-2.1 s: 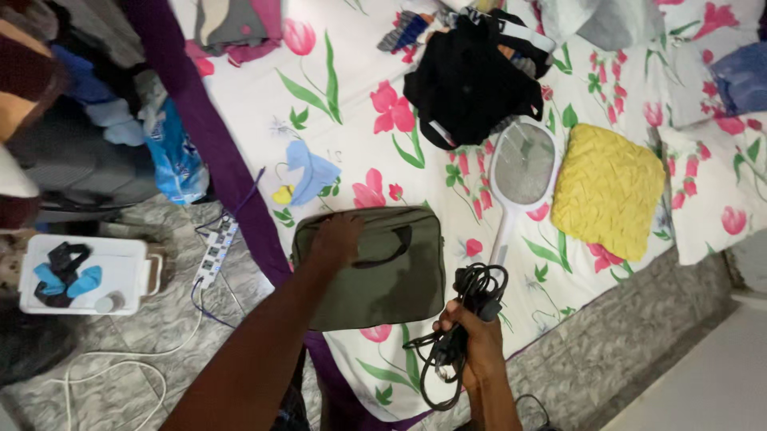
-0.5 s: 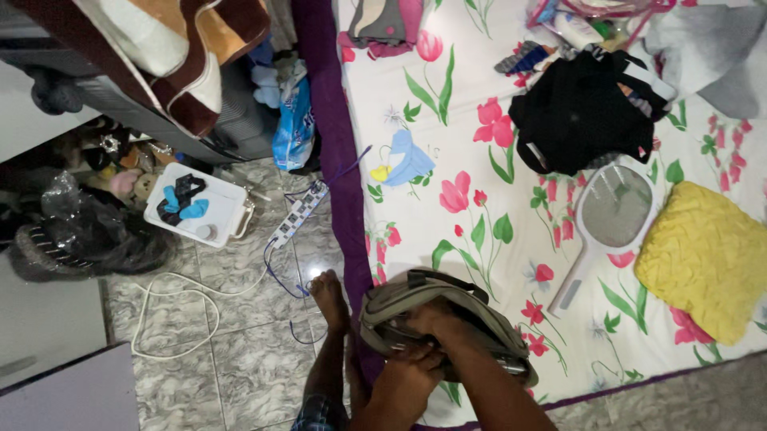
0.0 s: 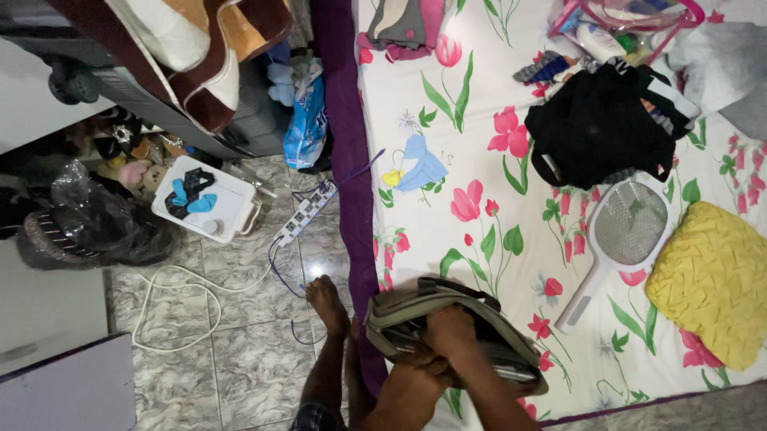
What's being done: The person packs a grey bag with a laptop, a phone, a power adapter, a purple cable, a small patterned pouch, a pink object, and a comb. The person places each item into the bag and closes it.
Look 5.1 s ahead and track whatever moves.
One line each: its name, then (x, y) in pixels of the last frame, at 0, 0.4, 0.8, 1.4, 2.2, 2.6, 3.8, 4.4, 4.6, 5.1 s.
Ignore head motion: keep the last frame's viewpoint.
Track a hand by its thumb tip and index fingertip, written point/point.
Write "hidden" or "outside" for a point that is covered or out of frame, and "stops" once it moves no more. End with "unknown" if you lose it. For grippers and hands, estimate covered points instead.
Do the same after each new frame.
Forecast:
olive-grey laptop bag: (449, 335) (449, 331) (449, 321) (444, 285) (435, 268) stops
purple cable with white charger: (321, 192) (321, 192) (321, 192) (321, 192) (321, 192) (320, 210) (329, 217) (305, 257) (281, 284) (269, 284)
white power strip: (306, 212) (306, 212) (306, 212) (306, 212) (306, 212) (307, 225) (311, 233) (300, 220) stops
left hand: (438, 387)/(445, 379) (434, 385)/(443, 373) (435, 366)/(448, 350) (324, 336)/(336, 305) (283, 279)/(287, 260) (300, 262)/(300, 240) (305, 262)/(305, 245) (287, 254)/(294, 258) (275, 278)/(276, 279) (217, 286)/(244, 305)
right hand: (430, 328)/(436, 311) (404, 328)/(405, 307) (427, 299)/(432, 291) (440, 234)/(450, 240) (301, 244)/(311, 230) (299, 227)/(310, 215) (306, 234)/(317, 229) (287, 269)/(297, 250) (270, 308)/(272, 282) (275, 300)/(270, 297)

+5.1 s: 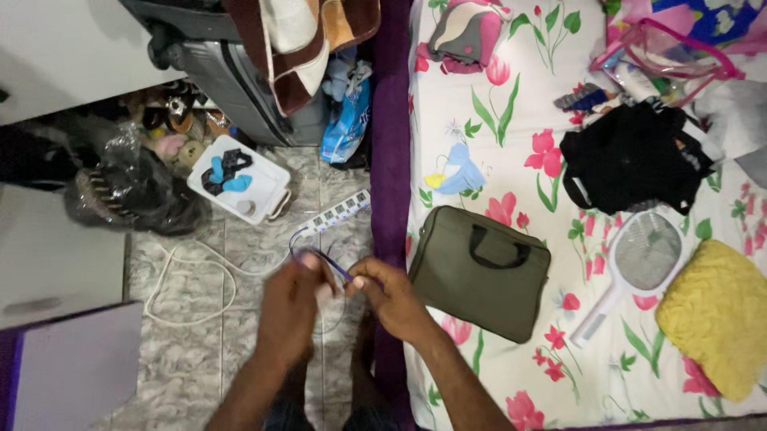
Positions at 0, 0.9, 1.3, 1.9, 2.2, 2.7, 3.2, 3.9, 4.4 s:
purple cable with white charger: (333, 269) (384, 330) (434, 336) (438, 341) (416, 333) (493, 381) (489, 347) (524, 320) (562, 276)
left hand: (315, 257)/(332, 280) (396, 321)/(377, 341) (428, 320)/(439, 334) (430, 309)/(440, 325) (383, 269)/(401, 284) (483, 353)/(477, 346) (493, 338)/(490, 344) (505, 314)/(512, 326) (511, 277)/(516, 277)
right hand: (355, 281)/(348, 277) (408, 359)/(402, 329) (487, 306)/(469, 310) (464, 296)/(448, 272) (494, 351)/(480, 372) (490, 294)/(483, 296) (528, 295)/(511, 283) (523, 319)/(519, 286) (540, 280)/(545, 261)

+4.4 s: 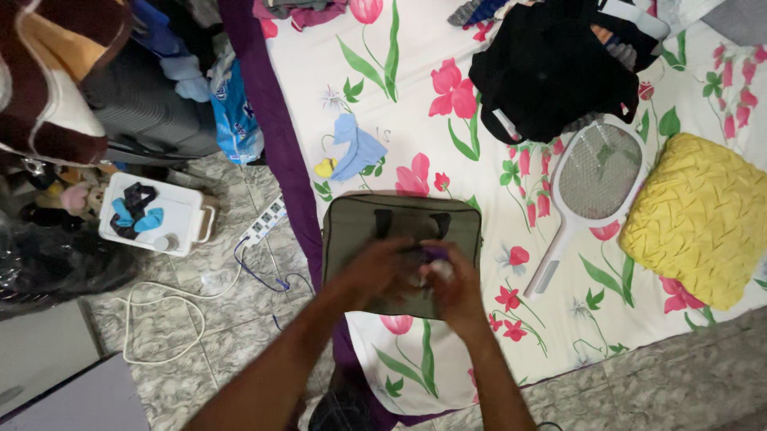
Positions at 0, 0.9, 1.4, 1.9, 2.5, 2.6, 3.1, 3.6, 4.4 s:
olive-grey laptop bag: (401, 251) (406, 290) (405, 341) (413, 351) (411, 339) (411, 334) (397, 329) (393, 311) (368, 299)
purple cable with white charger: (435, 261) (501, 289) (452, 330) (436, 313) (437, 314) (429, 306) hidden hidden hidden
left hand: (404, 259)/(415, 255) (393, 322)/(397, 312) (374, 371)/(395, 341) (367, 375)/(386, 347) (368, 368)/(366, 359) (369, 360)/(368, 348) (347, 357)/(358, 314) (342, 328)/(344, 286) (290, 380)/(289, 341)
right hand: (423, 264)/(427, 239) (481, 296)/(483, 270) (444, 343)/(448, 322) (444, 327)/(441, 304) (432, 319)/(444, 298) (430, 310)/(442, 295) (414, 346)/(429, 316) (423, 298)/(425, 276) (400, 289)/(400, 253)

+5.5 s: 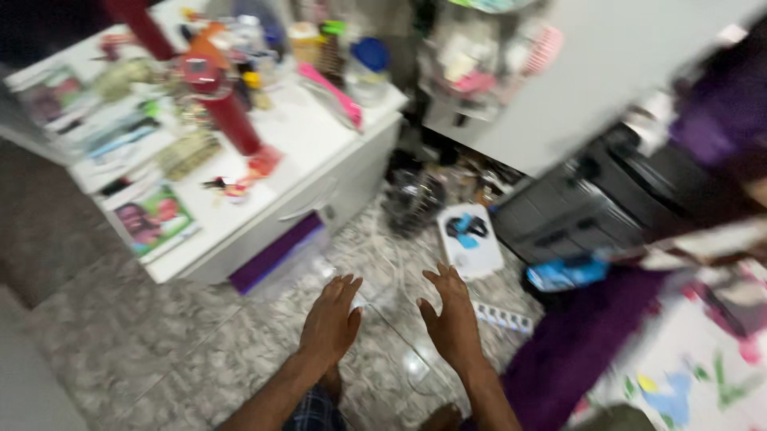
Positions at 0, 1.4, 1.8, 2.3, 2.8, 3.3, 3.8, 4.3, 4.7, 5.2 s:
olive-grey laptop bag: (623, 420) (623, 420) (623, 420) (623, 420) (623, 420) (623, 420) outside outside outside outside
yellow plaid pouch: (186, 157) (186, 157) (188, 177) (214, 195) (364, 246) (566, 362) outside outside outside outside
orange-pink comb: (256, 169) (248, 188) (239, 193) (254, 175) (254, 175) hidden hidden hidden hidden hidden
left hand: (359, 309)/(358, 279) (235, 214)/(216, 192) (191, 197)/(174, 173) (225, 221)/(191, 197) (339, 256)/(334, 234) (530, 334)/(538, 313) outside outside outside outside
right hand: (421, 301)/(427, 272) (255, 194)/(254, 164) (245, 192)/(243, 179) (239, 213)/(252, 195) (375, 237)/(380, 233) (596, 372)/(589, 359) outside outside outside outside

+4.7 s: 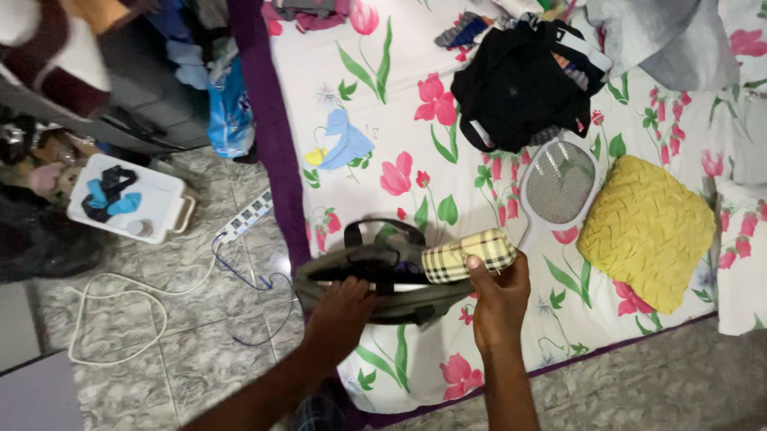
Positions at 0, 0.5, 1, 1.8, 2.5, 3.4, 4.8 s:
olive-grey laptop bag: (383, 281) (374, 310) (349, 327) (363, 319) (374, 312) (368, 275) hidden
yellow plaid pouch: (467, 256) (412, 314) (349, 308) (309, 312) (335, 303) hidden hidden
left hand: (363, 315)/(374, 301) (348, 355)/(359, 340) (304, 361)/(308, 317) (286, 327)/(284, 319) (287, 326)/(295, 303) (279, 298)/(277, 269) outside
right hand: (473, 261)/(491, 246) (409, 336)/(414, 304) (355, 330)/(347, 297) (318, 326)/(308, 303) (300, 331)/(303, 320) (361, 272)/(358, 244) outside

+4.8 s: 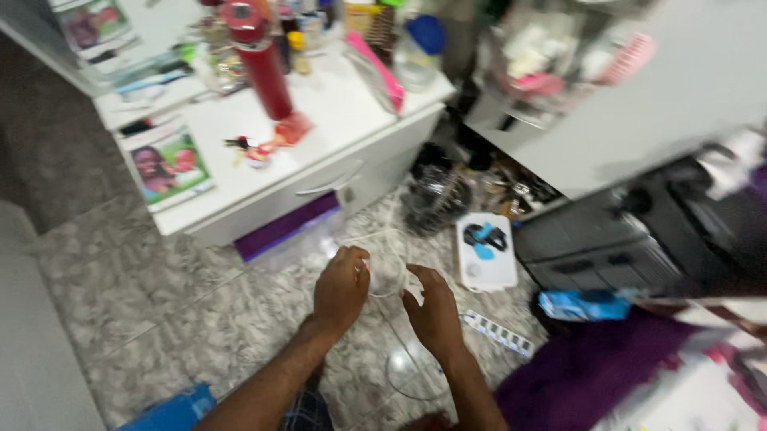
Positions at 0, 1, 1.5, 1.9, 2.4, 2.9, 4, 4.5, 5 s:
bunch of keys: (238, 145) (219, 163) (224, 199) (395, 261) outside outside outside outside outside
small round pink container: (258, 157) (235, 173) (249, 193) (429, 271) outside outside outside outside hidden
left hand: (367, 267)/(365, 257) (235, 175)/(231, 170) (231, 203)/(236, 195) (390, 249)/(399, 257) outside outside outside outside outside
right hand: (403, 293)/(410, 266) (246, 191)/(269, 179) (281, 203)/(272, 191) (443, 273)/(427, 263) outside outside outside outside outside

